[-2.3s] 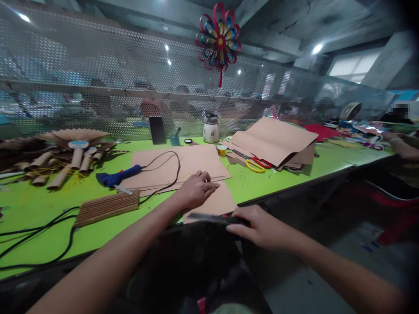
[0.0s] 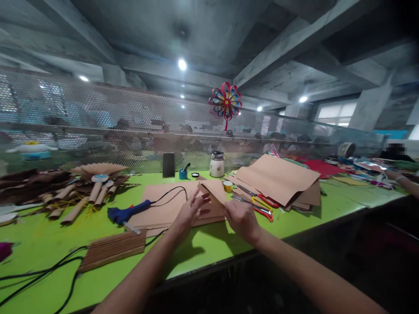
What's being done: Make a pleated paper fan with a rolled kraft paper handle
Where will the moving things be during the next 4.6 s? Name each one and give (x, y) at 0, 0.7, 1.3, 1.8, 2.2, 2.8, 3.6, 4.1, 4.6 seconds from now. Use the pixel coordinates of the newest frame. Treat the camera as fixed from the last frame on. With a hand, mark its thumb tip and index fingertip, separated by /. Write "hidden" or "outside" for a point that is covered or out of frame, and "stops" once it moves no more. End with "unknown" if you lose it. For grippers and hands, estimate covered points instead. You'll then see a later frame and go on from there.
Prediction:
small kraft paper sheet: (215, 195) (207, 204) (211, 206) (217, 216) (216, 217) (217, 220) (240, 181) (250, 177) (250, 177)
small kraft paper sheet: hidden hidden hidden hidden hidden hidden (201, 193) (196, 188) (217, 174)
right hand: (226, 207)/(225, 215) (208, 194)/(207, 192) (217, 192)/(215, 188) (210, 199)/(206, 191) (214, 199)/(208, 194) (215, 197)/(211, 189) (251, 179)/(253, 171) (223, 186)/(224, 188) (224, 180)/(227, 187)

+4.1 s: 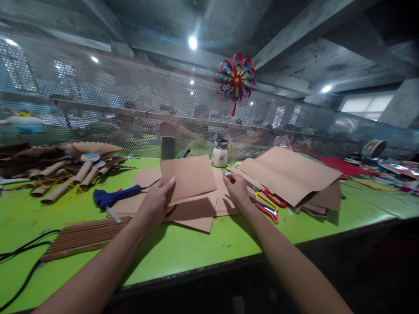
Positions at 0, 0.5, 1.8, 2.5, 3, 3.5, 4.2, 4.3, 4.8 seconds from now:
small kraft paper sheet: (189, 177) (217, 163) (255, 173) stops
small kraft paper sheet: (195, 213) (195, 213) (195, 208) (202, 201) (203, 201) (205, 212) (204, 207) (203, 208) (195, 241)
pleated kraft paper: (85, 238) (85, 238) (88, 239) (96, 242) (110, 245) (119, 238) (122, 230) (121, 217) (169, 163)
left hand: (179, 180)/(182, 176) (183, 181)/(187, 184) (97, 236)/(102, 217) (107, 243)/(88, 250) (117, 252)/(121, 239) (130, 247)/(128, 226) (135, 226)/(126, 233) (133, 214)/(126, 218) (180, 160)/(175, 164)
right hand: (223, 177)/(224, 179) (224, 170)/(227, 179) (206, 212)/(207, 194) (219, 198)/(217, 195) (219, 199)/(218, 199) (218, 198)/(217, 195) (221, 198)/(217, 191) (221, 195)/(218, 188) (211, 215)/(207, 212)

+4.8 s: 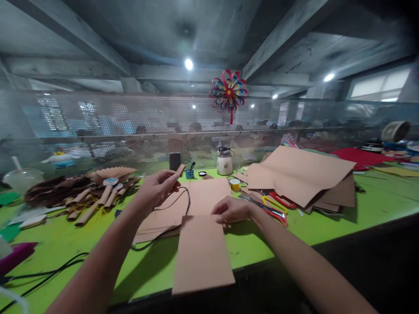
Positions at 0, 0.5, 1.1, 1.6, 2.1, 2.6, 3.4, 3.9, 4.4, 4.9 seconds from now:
small kraft paper sheet: (203, 250) (204, 260) stops
pleated kraft paper: (173, 180) (196, 203) (193, 212) (193, 213) (195, 212) (198, 206) (201, 208) (201, 211) (198, 205) (197, 206)
thin yellow string: hidden (210, 220) (215, 217) (215, 216) (218, 212) (221, 205) (180, 220) (148, 232) (146, 229) (144, 230)
left hand: (181, 176)/(179, 180) (202, 201)/(202, 204) (200, 204)/(204, 209) (200, 208)/(204, 211) (202, 212)/(203, 212) (199, 207)/(202, 204) (201, 215)/(204, 210) (201, 212)/(200, 215) (198, 209)/(197, 211) (199, 212)/(200, 209)
right hand: (217, 224)/(214, 221) (209, 208)/(204, 202) (215, 195)/(217, 199) (215, 197)/(214, 200) (226, 194)/(223, 196) (250, 196)/(244, 195) (207, 208)/(209, 207) (209, 214)/(205, 202) (214, 206)/(209, 203) (213, 207)/(209, 209)

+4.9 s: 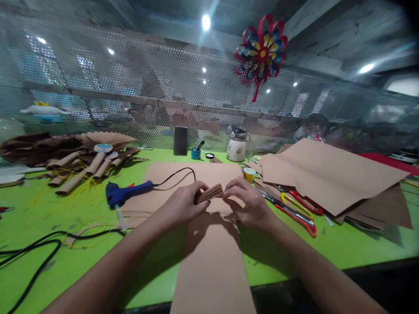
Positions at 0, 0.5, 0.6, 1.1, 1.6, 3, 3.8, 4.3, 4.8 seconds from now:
pleated kraft paper: (207, 194) (207, 197) (208, 198) (207, 197) (211, 195) (216, 208) (218, 213) (219, 216) (209, 202)
blue hot glue gun: (125, 192) (125, 192) (125, 192) (125, 192) (125, 192) (125, 192) (136, 140) (239, 119) (263, 161)
thin yellow string: (136, 216) (137, 217) (137, 217) (136, 217) (135, 218) (138, 220) hidden hidden (234, 203)
left hand: (208, 202)/(210, 198) (214, 205)/(213, 201) (214, 203)/(213, 202) (213, 200)/(211, 200) (207, 201)/(211, 199) (216, 213)/(218, 211) unknown
right hand: (228, 199)/(224, 202) (227, 197)/(221, 201) (227, 198)/(221, 204) (228, 198)/(221, 205) (231, 200)/(228, 201) (212, 180)/(210, 184) (150, 146)/(147, 145) (231, 134)/(230, 127) (276, 167)/(261, 175)

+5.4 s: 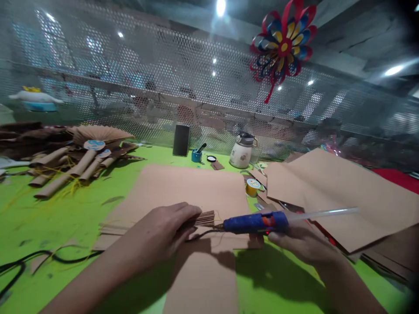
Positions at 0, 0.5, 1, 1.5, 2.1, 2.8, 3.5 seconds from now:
right hand: (265, 238)/(254, 242) (261, 241)/(248, 234) (263, 240)/(250, 231) (265, 236)/(259, 235) (262, 238)/(254, 228) (262, 238)/(254, 228) (264, 235)/(259, 230)

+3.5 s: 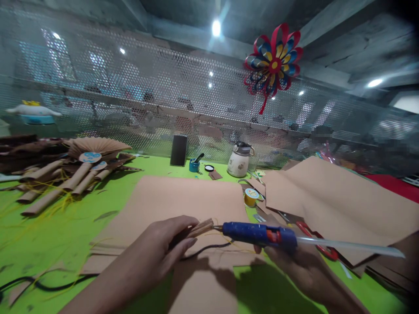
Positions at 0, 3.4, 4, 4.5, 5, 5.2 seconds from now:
blue hot glue gun: (260, 235) (251, 245) (251, 244) (259, 228) (249, 198) (228, 184)
thin yellow string: (224, 249) (218, 255) (218, 257) (229, 243) (229, 250) (226, 241)
left hand: (197, 238)/(198, 238) (197, 243)/(202, 240) (197, 242)/(202, 238) (195, 237)/(195, 238) (197, 239)/(199, 235) (195, 237)/(199, 228)
right hand: (265, 250)/(260, 245) (256, 259)/(243, 249) (256, 259)/(247, 257) (263, 241)/(259, 242) (245, 204)/(243, 196) (228, 192)/(227, 189)

